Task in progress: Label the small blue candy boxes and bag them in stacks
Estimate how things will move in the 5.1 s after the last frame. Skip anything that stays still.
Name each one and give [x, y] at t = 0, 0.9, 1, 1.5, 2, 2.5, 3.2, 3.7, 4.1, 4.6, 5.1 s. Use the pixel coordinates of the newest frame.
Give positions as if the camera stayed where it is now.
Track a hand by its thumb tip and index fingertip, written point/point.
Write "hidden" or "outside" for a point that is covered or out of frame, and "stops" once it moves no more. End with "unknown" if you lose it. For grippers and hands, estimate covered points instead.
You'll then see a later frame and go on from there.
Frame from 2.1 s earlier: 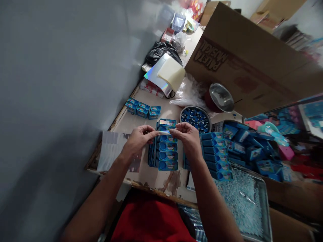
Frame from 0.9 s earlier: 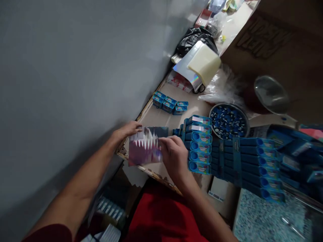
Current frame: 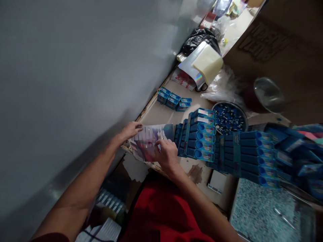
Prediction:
holographic sticker sheet: [149, 143] [152, 139] [152, 139] [152, 139] [152, 139] [152, 139] [149, 142] [146, 150] [143, 149] [148, 148] [149, 141]
holographic sticker strip: [158, 145] [200, 130] [202, 126] stops
holographic sticker strip: hidden [209, 143] [211, 138] [218, 137] [210, 138] [201, 135] stops
holographic sticker strip: hidden hidden hidden hidden hidden hidden hidden hidden hidden [156, 147] [173, 154]
left hand: [143, 130]/[144, 129] [196, 126]/[188, 130] [200, 123]/[192, 127] [189, 126]/[181, 124] [210, 138]/[199, 141] [200, 133]/[191, 135] [151, 125]/[151, 126] [146, 130]/[147, 132] [147, 132]/[147, 134] [148, 132]/[148, 133] [164, 150]/[165, 152]
right hand: [158, 146]/[157, 147] [208, 129]/[208, 134] [210, 126]/[211, 131] [215, 124]/[223, 130] [220, 134]/[219, 132] [207, 133]/[213, 132] [165, 135]/[161, 134] [153, 142]/[150, 136] [151, 138]/[150, 128] [154, 148]/[154, 149] [176, 159]/[178, 163]

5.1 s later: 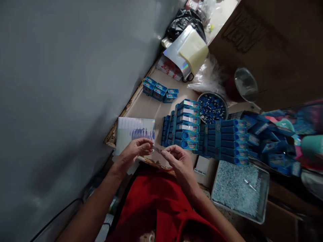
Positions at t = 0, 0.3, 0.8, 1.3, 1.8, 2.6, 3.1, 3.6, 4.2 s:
bundle of six blue candy boxes: [188, 124] [188, 124] [188, 124] [188, 124] [188, 124] [190, 124] [144, 105] [148, 102] [150, 100]
holographic sticker strip: [158, 147] [181, 141] [184, 134] [191, 135] [191, 135] hidden hidden hidden hidden
holographic sticker strip: hidden [187, 159] [192, 147] [200, 150] [185, 145] hidden hidden hidden hidden
left hand: [150, 145]/[152, 146] [174, 138]/[168, 140] [181, 132]/[173, 133] [198, 156]/[190, 150] [180, 144]/[173, 149] unknown
right hand: [161, 152]/[164, 155] [189, 141]/[186, 145] [190, 133]/[198, 135] [206, 130]/[208, 138] [193, 144]/[198, 144] [198, 123]/[192, 117] [145, 108]/[147, 99] [150, 101]/[151, 96] [144, 126]/[142, 122]

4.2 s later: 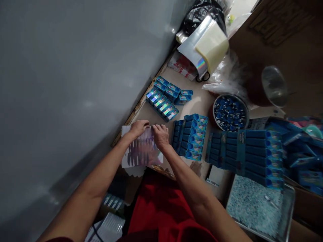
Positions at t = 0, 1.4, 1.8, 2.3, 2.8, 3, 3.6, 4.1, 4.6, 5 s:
holographic sticker sheet: [142, 146] [146, 139] [146, 139] [146, 139] [146, 139] [146, 139] [146, 139] [144, 148] [139, 148] [138, 150]
holographic sticker strip: hidden [197, 127] [196, 116] [199, 117] stops
holographic sticker strip: hidden [202, 143] [200, 130] [211, 129] [200, 130] [198, 124] stops
left hand: [149, 126]/[149, 127] [193, 124]/[187, 126] [195, 113]/[189, 115] [194, 115]/[188, 117] [200, 128]/[192, 129] [197, 122]/[191, 123] [166, 123]/[162, 121] [152, 126]/[153, 126] [148, 128]/[149, 129] [148, 129]/[148, 130]
right hand: [154, 131]/[153, 125] [205, 127]/[203, 131] [202, 116]/[201, 120] [216, 111]/[214, 117] [210, 129]/[212, 127] [206, 124]/[210, 123] [208, 130]/[214, 128] [159, 132]/[157, 123] [157, 141]/[156, 136] [156, 139]/[153, 131]

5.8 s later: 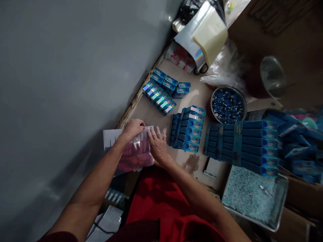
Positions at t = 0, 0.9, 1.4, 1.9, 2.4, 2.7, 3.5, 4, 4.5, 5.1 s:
holographic sticker sheet: [132, 149] [147, 130] stops
holographic sticker strip: hidden [177, 138] [184, 137] [180, 134] [177, 133] [159, 123] [193, 138] [192, 123] [195, 124] [195, 124]
holographic sticker strip: hidden hidden hidden [187, 139] [185, 140] [203, 139] [204, 154] [199, 133] [209, 134] [191, 132]
left hand: [144, 127]/[145, 128] [170, 138]/[171, 138] [181, 135]/[176, 135] [175, 130]/[172, 133] [166, 127]/[164, 131] [152, 121]/[147, 124] [187, 135]/[182, 138] [188, 120]/[184, 124] [193, 128]/[189, 129] [189, 129]/[184, 132]
right hand: [151, 140]/[148, 130] [185, 138]/[185, 140] [194, 135]/[192, 137] [192, 134]/[191, 131] [193, 133]/[189, 131] [206, 132]/[199, 136] [200, 138]/[198, 144] [196, 123]/[198, 128] [208, 116]/[211, 125] [198, 131]/[204, 130]

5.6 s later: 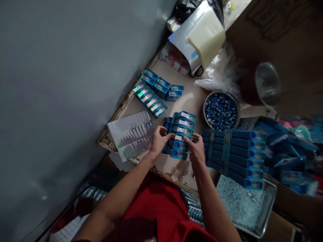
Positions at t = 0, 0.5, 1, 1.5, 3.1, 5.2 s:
holographic sticker sheet: [131, 135] [131, 135] [131, 135] [128, 144] [123, 174] [179, 172]
left hand: [173, 132]/[167, 130] [168, 125]/[173, 118] [120, 138]/[110, 135] [115, 143]/[115, 137] [116, 161]/[115, 159] [161, 159]/[159, 155]
right hand: [184, 136]/[192, 134] [188, 136]/[191, 133] [146, 131]/[149, 124] [144, 134]/[144, 126] [142, 164]/[141, 167] [178, 183]/[179, 185]

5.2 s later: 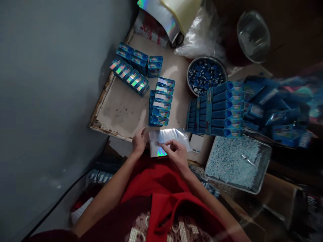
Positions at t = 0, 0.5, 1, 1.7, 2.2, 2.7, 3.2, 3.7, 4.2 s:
holographic sticker sheet: [168, 142] [160, 141] stops
bundle of six blue candy boxes: [162, 101] [162, 101] [162, 101] [162, 101] [162, 101] [162, 101] [162, 101] [162, 103] [133, 79]
holographic sticker strip: [158, 144] [153, 129] [154, 112] [156, 112] [156, 112] [156, 112] [156, 112] hidden hidden
holographic sticker strip: hidden [158, 142] [161, 125] [159, 122] [153, 120] [152, 124] [153, 120] hidden hidden
left hand: [149, 132]/[148, 131] [148, 128]/[146, 130] [150, 107]/[147, 110] [145, 118]/[153, 123] [144, 112]/[141, 118] [148, 120]/[148, 123] [150, 116]/[149, 119] [151, 105]/[150, 102] [130, 83]/[128, 80]
right hand: [162, 145]/[164, 148] [156, 130]/[159, 134] [160, 111]/[162, 116] [164, 104]/[169, 112] [159, 118]/[167, 119] [154, 122]/[163, 121] [159, 119]/[167, 117] [160, 112]/[166, 104] [139, 85]/[142, 74]

